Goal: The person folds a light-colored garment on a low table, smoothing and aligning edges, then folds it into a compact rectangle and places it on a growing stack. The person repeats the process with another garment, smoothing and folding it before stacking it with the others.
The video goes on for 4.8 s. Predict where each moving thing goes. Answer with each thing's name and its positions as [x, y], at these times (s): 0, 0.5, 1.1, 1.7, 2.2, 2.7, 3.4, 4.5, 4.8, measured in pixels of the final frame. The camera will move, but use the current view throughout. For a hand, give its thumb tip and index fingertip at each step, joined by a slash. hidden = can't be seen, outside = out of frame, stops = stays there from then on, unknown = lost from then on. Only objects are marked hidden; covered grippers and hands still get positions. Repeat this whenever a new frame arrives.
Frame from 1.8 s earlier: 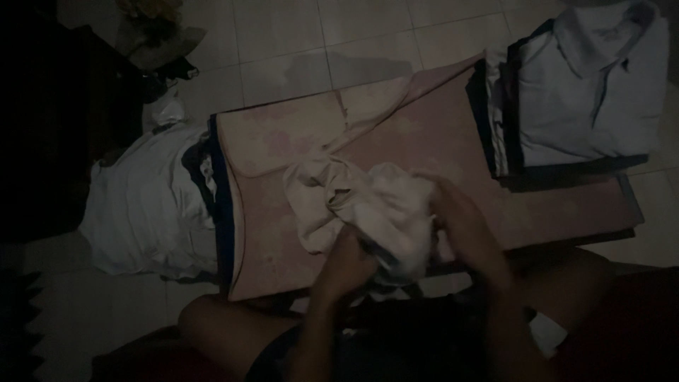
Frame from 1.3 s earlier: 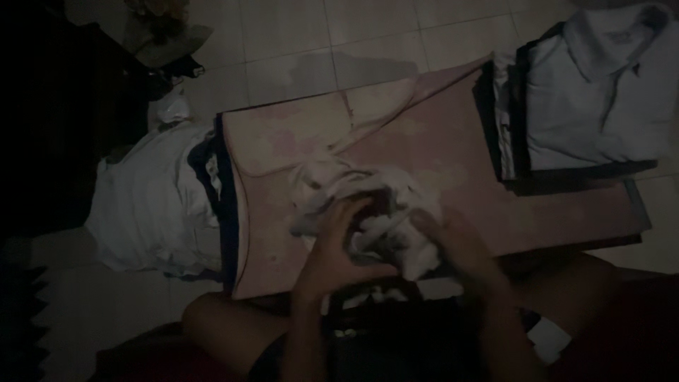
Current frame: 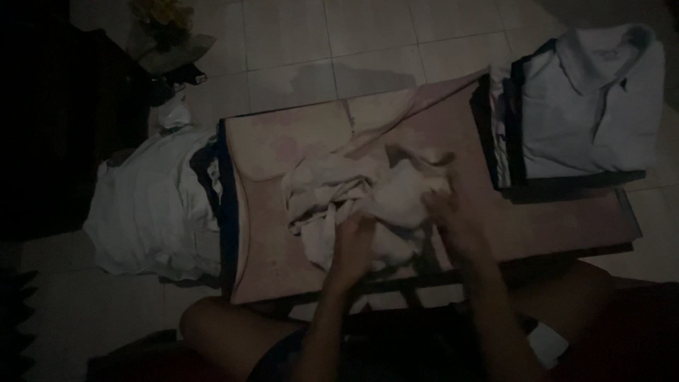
cream long-sleeved shirt: [363, 209] [358, 201] [384, 186] [389, 198] [387, 187] [371, 198] [400, 199] [342, 224] [346, 220]
left hand: [373, 217]/[385, 220] [395, 222]/[393, 196] [336, 220]/[330, 205] [244, 213]/[228, 209] [353, 234]/[358, 210] [419, 246]/[406, 209] [350, 221]/[354, 197] [369, 211]/[377, 206] [349, 219]/[350, 198]
right hand: [429, 199]/[429, 177] [419, 215]/[416, 221] [499, 173]/[493, 177] [545, 178]/[536, 195] [543, 181]/[518, 160] [405, 238]/[397, 219] [494, 211]/[489, 213] [402, 271]/[388, 242] [406, 268]/[390, 258]

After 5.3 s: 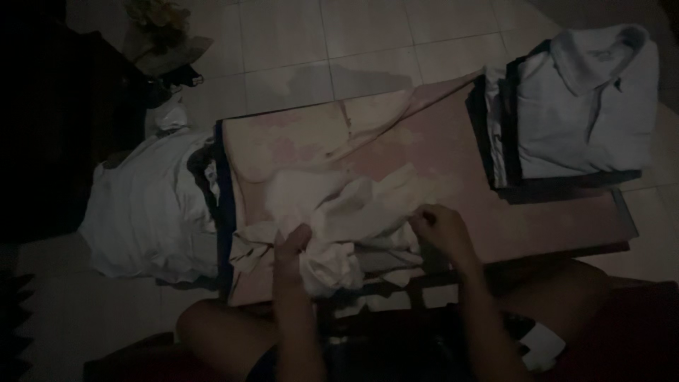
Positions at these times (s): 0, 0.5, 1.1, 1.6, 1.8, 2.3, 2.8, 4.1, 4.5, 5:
cream long-sleeved shirt: [334, 225] [342, 221] [330, 218] [329, 219] [328, 218] [340, 219] [373, 217] [305, 237] [316, 236] [324, 239]
left hand: [303, 229]/[312, 208] [289, 219]/[248, 213] [346, 215]/[350, 205] [347, 219]/[352, 211] [348, 223]/[352, 213] [347, 220]/[348, 213] [303, 238]/[307, 223] [300, 252]/[296, 239] [331, 278]/[325, 261] [338, 282]/[328, 264]
right hand: [409, 219]/[415, 214] [439, 207]/[450, 192] [399, 230]/[401, 215] [384, 236]/[381, 232] [416, 205]/[411, 209] [430, 208]/[428, 178] [546, 193]/[551, 183] [369, 237]/[369, 222] [377, 225]/[379, 223] [382, 222]/[380, 216]

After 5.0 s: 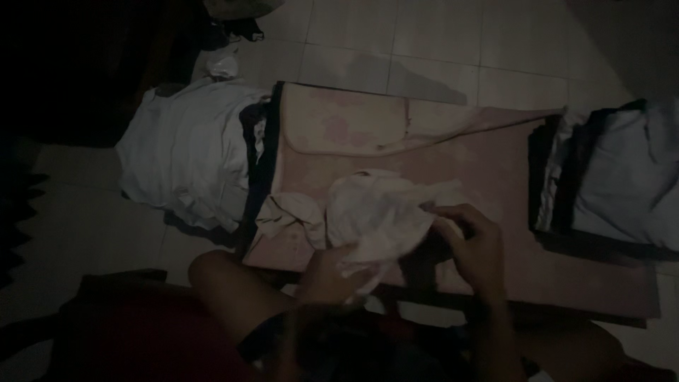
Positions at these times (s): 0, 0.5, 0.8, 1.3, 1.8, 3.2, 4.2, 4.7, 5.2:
cream long-sleeved shirt: [366, 220] [358, 219] [448, 157] [457, 80] [410, 148] [366, 154] [358, 152] [376, 143] [388, 155]
left hand: [368, 265]/[359, 246] [399, 203]/[402, 189] [426, 24]/outside [262, 124]/[264, 115] [266, 249]/[266, 240] [300, 125]/[290, 129] [265, 177]/[252, 179] [309, 221]/[286, 218] [278, 222]/[258, 219]
right hand: [434, 218]/[431, 211] [438, 192]/[429, 182] [589, 47]/[581, 30] outside [530, 239]/[523, 232] [332, 80]/[335, 77] [397, 186]/[405, 164] [464, 221]/[488, 213] [492, 233]/[502, 240]

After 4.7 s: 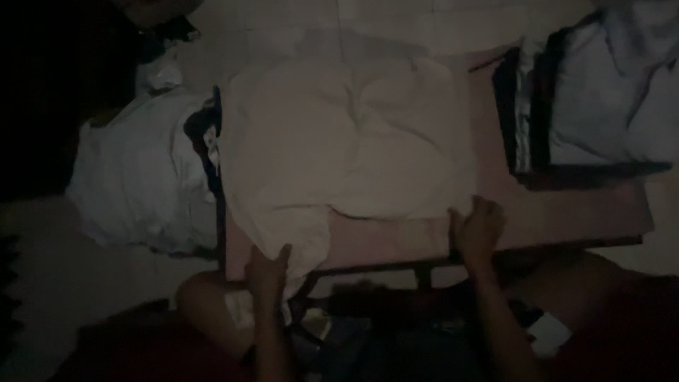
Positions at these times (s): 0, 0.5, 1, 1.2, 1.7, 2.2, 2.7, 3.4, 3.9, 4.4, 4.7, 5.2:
cream long-sleeved shirt: [345, 149] [360, 157] [354, 157] [359, 163] [355, 161] [361, 154] [358, 150] [355, 125] [354, 128] [369, 163] [366, 165] [353, 160]
left hand: [290, 245]/[268, 245] [258, 254]/[239, 252] [283, 299]/[265, 290] [277, 284]/[265, 265] [260, 282]/[257, 273] [255, 285]/[260, 276] [233, 188]/[247, 182] [247, 177]/[237, 177] [228, 178]/[229, 186] [242, 243]/[236, 245] [258, 241]/[237, 239] [279, 222]/[271, 220]
right hand: [452, 212]/[475, 198] [484, 215]/[496, 219] [488, 213]/[498, 216] [488, 215]/[496, 217] [482, 217]/[477, 218] [495, 222]/[487, 222] [482, 174]/[487, 186] [463, 163]/[482, 160] [480, 161]/[479, 172] [500, 222]/[503, 230] [479, 194]/[494, 186] [388, 164]/[393, 161]

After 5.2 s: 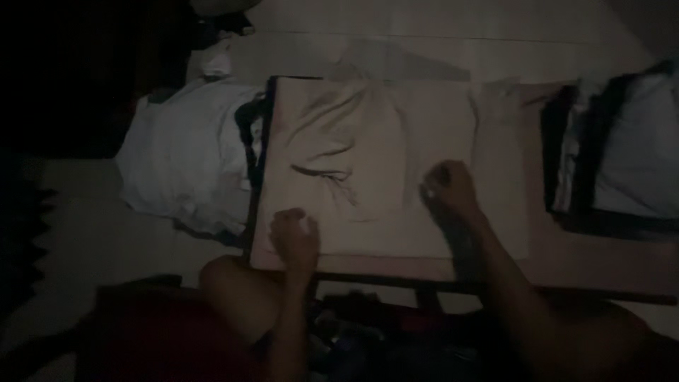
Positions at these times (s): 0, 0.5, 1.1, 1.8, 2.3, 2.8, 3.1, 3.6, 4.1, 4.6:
cream long-sleeved shirt: [393, 170] [383, 177] [376, 167] [380, 165] [378, 164] [373, 156] [385, 154] [396, 151] [404, 157] [398, 160]
left hand: [311, 220]/[302, 216] [309, 207]/[303, 207] [303, 205]/[299, 205] [315, 211]/[300, 202] [310, 209]/[293, 190] [348, 148]/[324, 121] [345, 52]/[351, 56] [357, 39]/[359, 39] [351, 37]/[345, 20] [368, 111]/[379, 106]
right hand: [426, 179]/[431, 177] [337, 119]/[350, 113] [317, 141]/[336, 132] [375, 8]/[374, 14] [387, 38]/[381, 32] [371, 30]/[381, 45] [388, 18]/[391, 37] [383, 32]/[382, 44] [387, 39]/[388, 63] [431, 103]/[424, 102]

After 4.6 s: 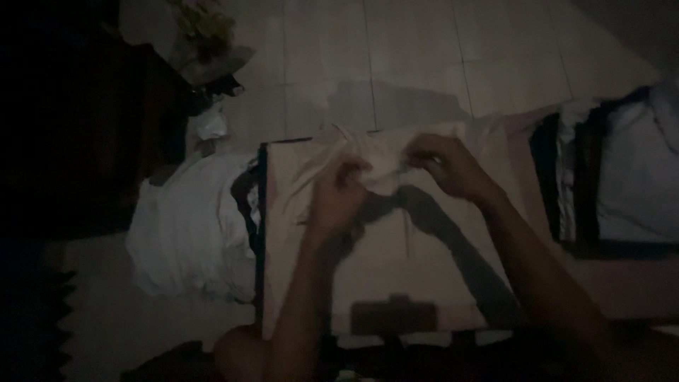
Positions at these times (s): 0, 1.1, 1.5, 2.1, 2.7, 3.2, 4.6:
cream long-sleeved shirt: [393, 223] [401, 217] [391, 214] [393, 214] [391, 208] [388, 205] [408, 210]
left hand: [354, 182]/[364, 174] [337, 271]/[340, 256] [304, 278]/[282, 269] [301, 247]/[289, 241] [296, 244]/[285, 237] [353, 263]/[333, 237] [329, 127]/[314, 126]
right hand: [416, 161]/[408, 160] [489, 264]/[500, 249] [512, 253]/[517, 239] [514, 230]/[516, 226] [516, 227]/[520, 227] [482, 252]/[492, 222] [496, 142]/[497, 117]

